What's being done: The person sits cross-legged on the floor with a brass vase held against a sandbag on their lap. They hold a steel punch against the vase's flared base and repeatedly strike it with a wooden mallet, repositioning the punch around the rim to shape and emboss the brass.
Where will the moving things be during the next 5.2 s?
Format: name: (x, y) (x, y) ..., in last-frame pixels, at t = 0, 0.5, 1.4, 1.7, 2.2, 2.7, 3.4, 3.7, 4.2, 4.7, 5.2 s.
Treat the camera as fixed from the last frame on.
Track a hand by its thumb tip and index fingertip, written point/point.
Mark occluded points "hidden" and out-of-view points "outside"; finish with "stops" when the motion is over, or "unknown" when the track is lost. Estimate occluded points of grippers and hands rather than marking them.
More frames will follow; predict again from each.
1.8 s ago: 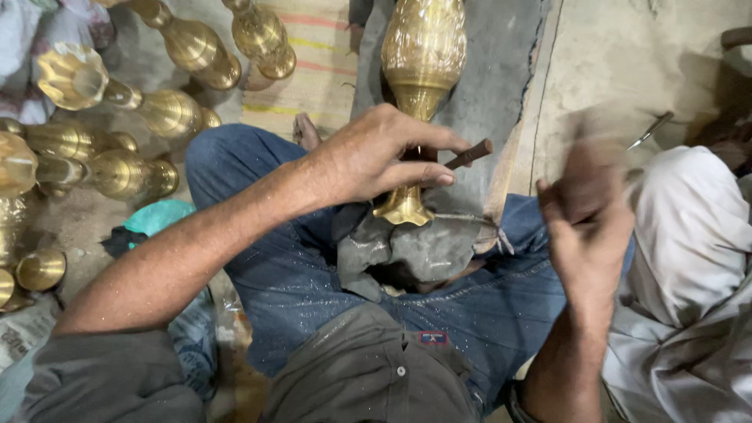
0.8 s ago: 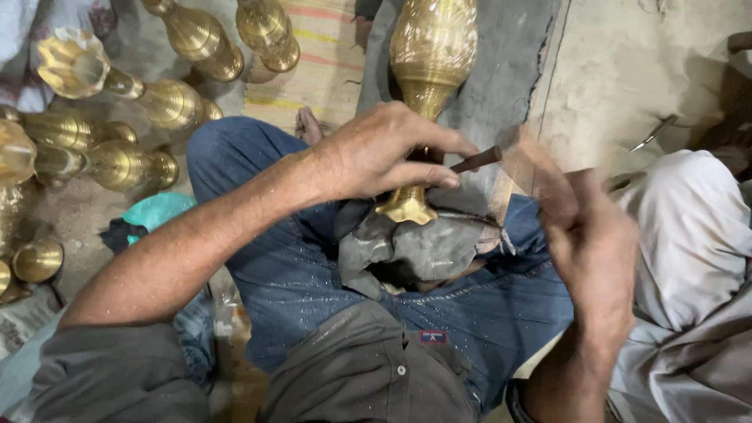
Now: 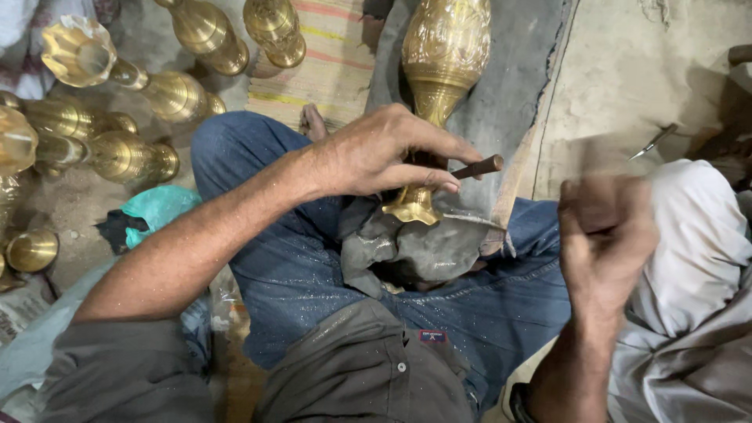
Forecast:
engraved brass vase: (442, 73) (442, 73) (442, 73) (442, 73) (452, 60) (449, 43) (443, 70) stops
steel punch: (472, 170) (469, 170) (433, 121) (320, 122) (337, 142) (361, 146) (386, 121) (390, 118) (391, 107) (391, 107) (394, 120)
wooden mallet stick: (599, 194) (630, 189) (569, 131) outside (540, 10) (544, 6) (582, 18) (522, 35) (515, 33) (527, 14) (510, 24)
left hand: (453, 192)/(482, 157) (448, 195)/(481, 157) (424, 153)/(445, 125) (333, 131)/(330, 107) (351, 157)/(347, 128) (374, 156)/(375, 132) (400, 144)/(395, 113) (407, 137)/(399, 116) (411, 135)/(398, 109) (408, 134)/(395, 112) (410, 148)/(398, 116)
right hand: (564, 198)/(589, 196) (564, 194)/(600, 182) (543, 151)/(586, 128) (459, 62)/outside (485, 53)/outside (481, 32)/outside (518, 30)/outside (529, 72)/(539, 13) (530, 52)/(548, 13) (533, 56)/(539, 17) (507, 69)/(534, 18)

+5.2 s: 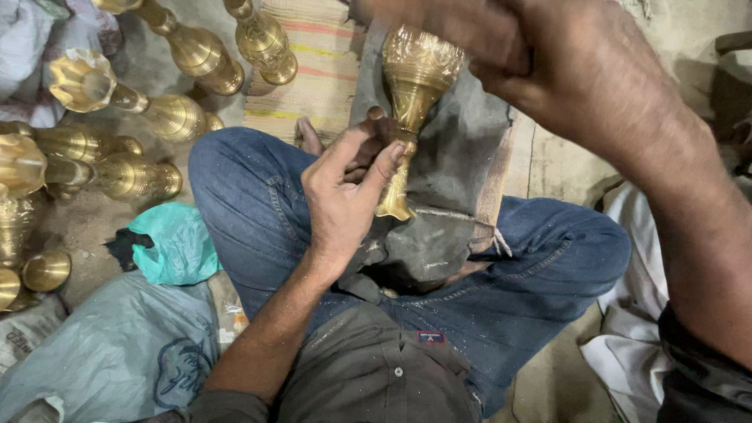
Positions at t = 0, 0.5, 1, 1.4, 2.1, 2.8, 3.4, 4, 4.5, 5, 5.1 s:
steel punch: (381, 127) (377, 122) (378, 131) (373, 133) (368, 154) (359, 169) (359, 172) (360, 175) (370, 172) (380, 169) (367, 167)
wooden mallet stick: (482, 29) (483, 33) (475, 77) (465, 62) (501, 100) (502, 122) (494, 131) (507, 141) (506, 144) (507, 130) (514, 149)
left hand: (397, 153)/(384, 123) (393, 148)/(379, 119) (392, 148)/(380, 126) (389, 160)/(374, 133) (389, 160)/(374, 149) (380, 168)/(347, 126) (386, 183)/(378, 166) (382, 172)/(370, 149) (385, 171)/(373, 154) (390, 183)/(377, 166) (387, 191)/(371, 179)
right hand: (484, 71)/(504, 22) (504, 63)/(501, 38) (501, 76)/(518, 68) (493, 80)/(503, 54) (524, 92)/(526, 82) (510, 118)/(523, 99) (501, 134)/(525, 107) (511, 139)/(528, 109) (514, 135)/(529, 113) (514, 141)/(531, 120) (525, 141)/(534, 127)

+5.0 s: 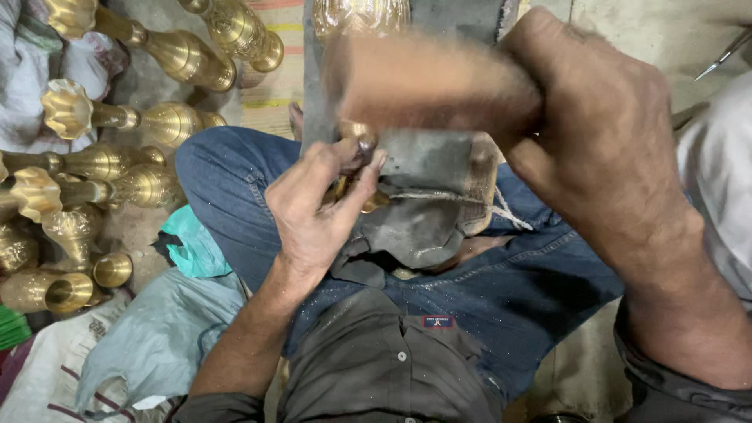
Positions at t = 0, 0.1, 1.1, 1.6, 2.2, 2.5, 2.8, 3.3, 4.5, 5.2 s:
engraved brass vase: (361, 29) (361, 29) (361, 29) (392, 28) (350, 38) (353, 48) stops
steel punch: (360, 153) (346, 152) (247, 151) (313, 131) (413, 95) (420, 85) (428, 86) (434, 88) (439, 100) (445, 100)
wooden mallet stick: (488, 89) (501, 111) (465, 9) outside outside (508, 38) (596, 12) (586, 84) (603, 71) (559, 92)
left hand: (375, 166)/(354, 151) (375, 174)/(352, 165) (270, 148)/(254, 146) (334, 142)/(328, 122) (421, 124)/(414, 72) (420, 119)/(412, 74) (426, 116)/(422, 74) (430, 121)/(430, 80) (431, 131)/(436, 90) (435, 134)/(439, 96)
right hand: (501, 100)/(512, 74) (518, 98)/(520, 80) (440, 62)/outside (427, 7)/outside (411, 11)/outside (501, 81)/(526, 13) (550, 71)/(583, 50) (546, 103)/(579, 82) (557, 111)/(576, 103) (554, 119)/(586, 104)

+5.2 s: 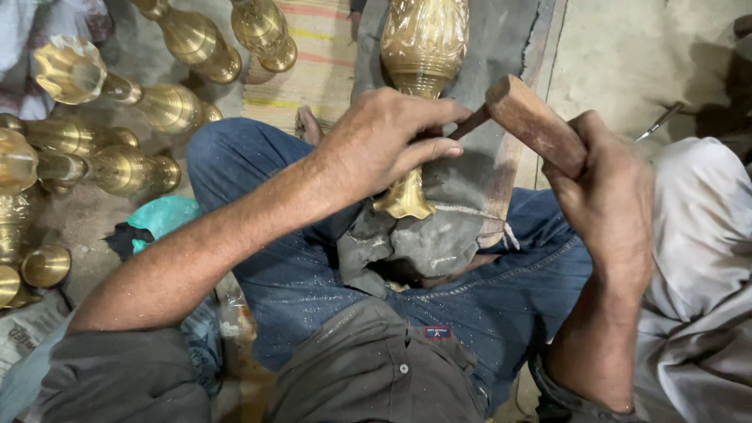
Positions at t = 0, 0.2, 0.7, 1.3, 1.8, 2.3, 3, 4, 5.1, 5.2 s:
steel punch: (466, 126) (463, 128) (463, 126) (457, 126) (455, 130) (456, 133) (456, 140) (446, 143) (394, 98) (408, 98)
wooden mallet stick: (550, 134) (544, 137) (562, 132) (546, 130) (600, 115) (609, 115) (558, 136) (620, 119) (441, 195) (444, 191)
left hand: (455, 154)/(460, 121) (451, 156)/(461, 118) (452, 155)/(459, 117) (448, 157)/(458, 115) (442, 159)/(454, 117) (444, 161)/(452, 123) (442, 166)/(457, 130) (428, 166)/(449, 129) (398, 130)/(398, 101) (411, 128)/(407, 96)
right hand: (543, 155)/(571, 147) (543, 159)/(558, 143) (549, 155)/(571, 139) (547, 154)/(571, 144) (563, 140)/(585, 129) (556, 143)/(582, 139) (569, 150)/(596, 141) (577, 139)/(599, 137) (443, 225)/(456, 192) (443, 220)/(460, 189)

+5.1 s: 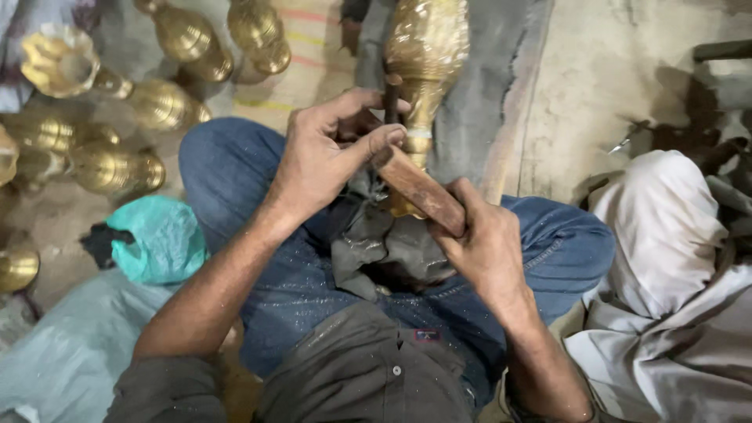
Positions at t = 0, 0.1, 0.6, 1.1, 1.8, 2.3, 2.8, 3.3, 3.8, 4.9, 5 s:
engraved brass vase: (423, 73) (423, 68) (423, 74) (423, 74) (423, 74) (423, 74) (423, 74) (423, 74) (423, 74) (460, 63) (445, 65)
steel punch: (391, 103) (404, 104) (428, 124) (454, 138) (454, 140) (456, 144) (453, 149) (450, 151) (449, 154) (401, 49) (393, 53)
wooden mallet stick: (432, 200) (435, 195) (520, 151) (518, 151) (560, 147) (537, 161) (585, 145) (573, 158) (532, 163) (416, 231) (422, 227)
left hand: (394, 135)/(394, 106) (407, 133)/(403, 102) (427, 154)/(428, 116) (443, 166)/(449, 131) (442, 166)/(451, 135) (446, 168)/(455, 135) (438, 174)/(454, 140) (435, 177)/(448, 140) (432, 180)/(449, 146) (406, 61)/(404, 35) (389, 67)/(389, 42)
right hand: (434, 229)/(447, 197) (434, 224)/(451, 194) (485, 186)/(507, 158) (508, 183)/(530, 148) (524, 170)/(558, 159) (536, 176)/(555, 167) (531, 167)/(552, 173) (536, 176)/(558, 171) (537, 185)/(558, 164) (429, 240)/(419, 206) (427, 236)/(418, 200)

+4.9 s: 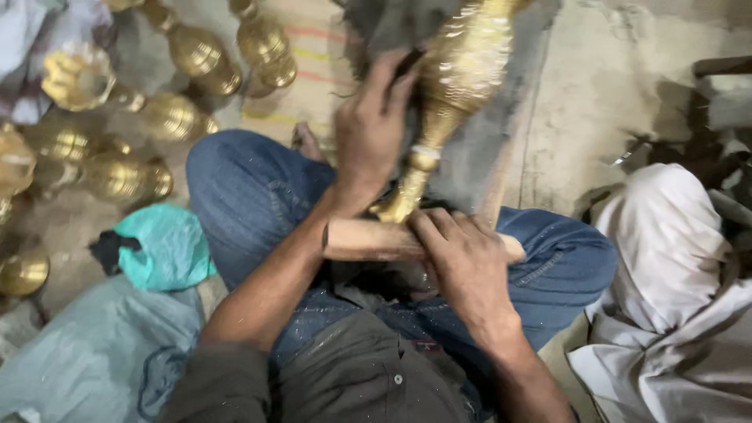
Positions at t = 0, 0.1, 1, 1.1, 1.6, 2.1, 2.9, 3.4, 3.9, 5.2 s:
engraved brass vase: (458, 80) (444, 81) (436, 78) (435, 85) stops
steel punch: (403, 66) (395, 69) (367, 145) (362, 134) (385, 124) (385, 122) (393, 128) (382, 130) (378, 128) (381, 145)
wooden mallet stick: (417, 242) (423, 238) (430, 234) (431, 230) (507, 73) (480, 30) (509, 65) (503, 74) (484, 61) (475, 83)
left hand: (408, 77)/(406, 52) (392, 82)/(391, 58) (369, 162)/(364, 141) (380, 147)/(373, 125) (404, 138)/(397, 128) (403, 140)/(397, 134) (407, 148)/(393, 143) (397, 149)/(385, 139) (398, 149)/(385, 143) (400, 162)/(378, 168)
right hand: (430, 251)/(420, 217) (428, 247)/(419, 212) (434, 245)/(433, 216) (439, 248)/(437, 212) (507, 98)/(518, 55) (494, 44)/(505, 16) (513, 61)/(523, 36) (514, 61)/(525, 49) (510, 58)/(515, 42) (521, 87)/(531, 75)

